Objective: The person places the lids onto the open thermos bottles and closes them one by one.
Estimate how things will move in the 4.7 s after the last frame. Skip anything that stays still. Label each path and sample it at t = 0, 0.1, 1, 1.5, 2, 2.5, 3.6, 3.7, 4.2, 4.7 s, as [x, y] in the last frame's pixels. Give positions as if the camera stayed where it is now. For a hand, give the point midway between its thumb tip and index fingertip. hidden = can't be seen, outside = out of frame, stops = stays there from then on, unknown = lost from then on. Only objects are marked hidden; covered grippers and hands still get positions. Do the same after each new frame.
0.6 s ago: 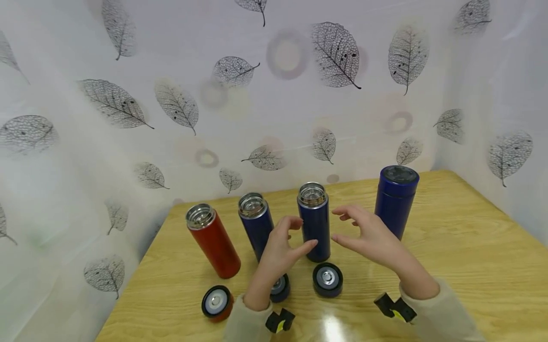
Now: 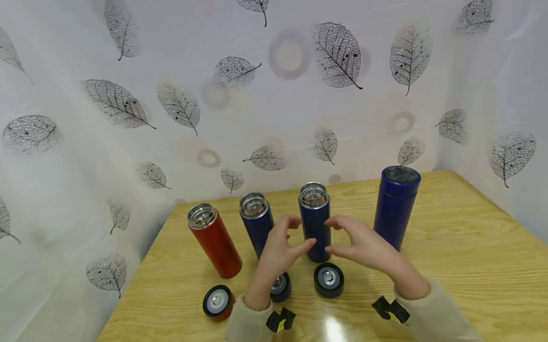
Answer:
left hand: [308, 229] [307, 229] [307, 232] [309, 241] [309, 243] [309, 243] [311, 245] stops
right hand: [326, 237] [325, 239] [320, 248] [318, 252] [315, 257] [316, 265] [317, 278] [317, 279] stops

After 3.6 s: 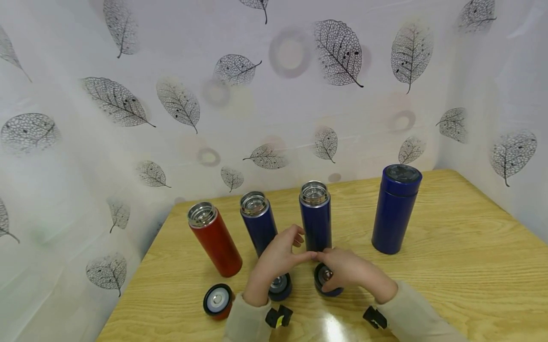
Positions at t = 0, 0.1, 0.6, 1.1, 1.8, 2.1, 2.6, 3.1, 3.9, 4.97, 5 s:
blue thermos lid: [327, 279] [327, 279] [327, 279] [325, 279] [324, 279] [324, 279] [328, 273] [333, 261] [342, 239] [345, 234] [345, 233]
left hand: [311, 244] [311, 244] [312, 245] [312, 246] [314, 247] [313, 247] [312, 245] [310, 244] [307, 235] [306, 210] [306, 209]
right hand: [318, 276] [318, 278] [318, 282] [317, 282] [320, 284] [321, 284] [325, 274] [330, 263] [339, 240] [342, 233] [342, 233]

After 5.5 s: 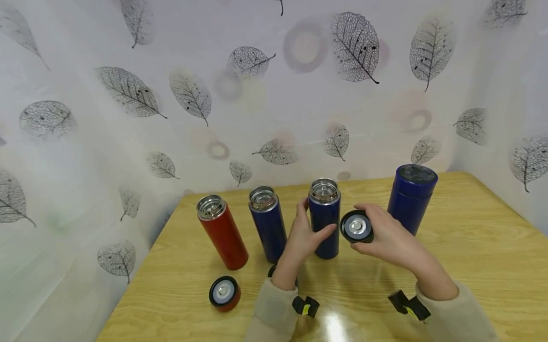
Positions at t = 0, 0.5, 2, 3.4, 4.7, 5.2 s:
blue thermos lid: [357, 227] [360, 217] [368, 204] [337, 200] [338, 204] [338, 205]
blue thermos bottle: [325, 219] [324, 220] [336, 236] [337, 238] stops
left hand: [321, 210] [319, 210] [333, 224] [334, 225] [335, 218] [338, 220]
right hand: [354, 226] [358, 218] [368, 203] [337, 201] stops

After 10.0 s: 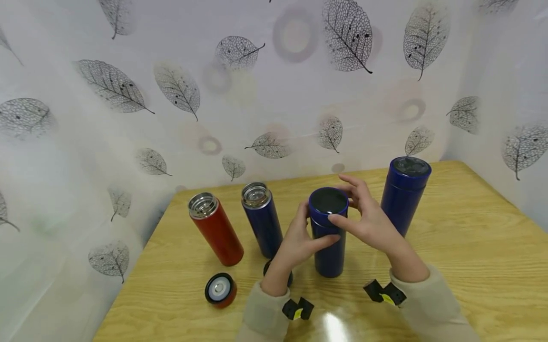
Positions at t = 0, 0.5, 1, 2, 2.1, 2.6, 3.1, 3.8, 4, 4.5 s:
right hand: [335, 196] [332, 199] [329, 203] [325, 212] [324, 212] [324, 212] [329, 206] [324, 209] stops

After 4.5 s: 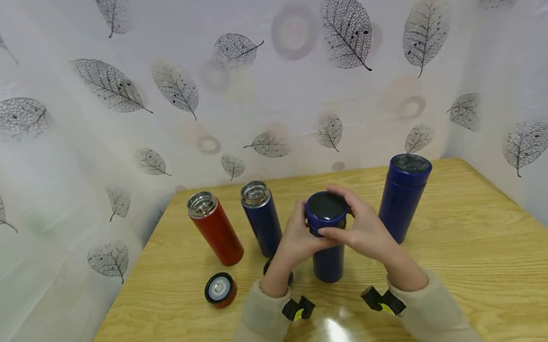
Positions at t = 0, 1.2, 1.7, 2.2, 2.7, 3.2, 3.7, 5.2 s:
blue thermos lid: [326, 210] [326, 210] [324, 208] [328, 204] [339, 186] [336, 178] stops
blue thermos bottle: [327, 245] [327, 245] [326, 242] [329, 239] [338, 220] [336, 214] [335, 210] [336, 208]
left hand: [330, 220] [330, 221] [326, 219] [325, 218] [325, 217] [325, 217] [325, 216] [328, 244]
right hand: [323, 209] [323, 211] [325, 207] [331, 213] [340, 195] [340, 186] [342, 186] [332, 233]

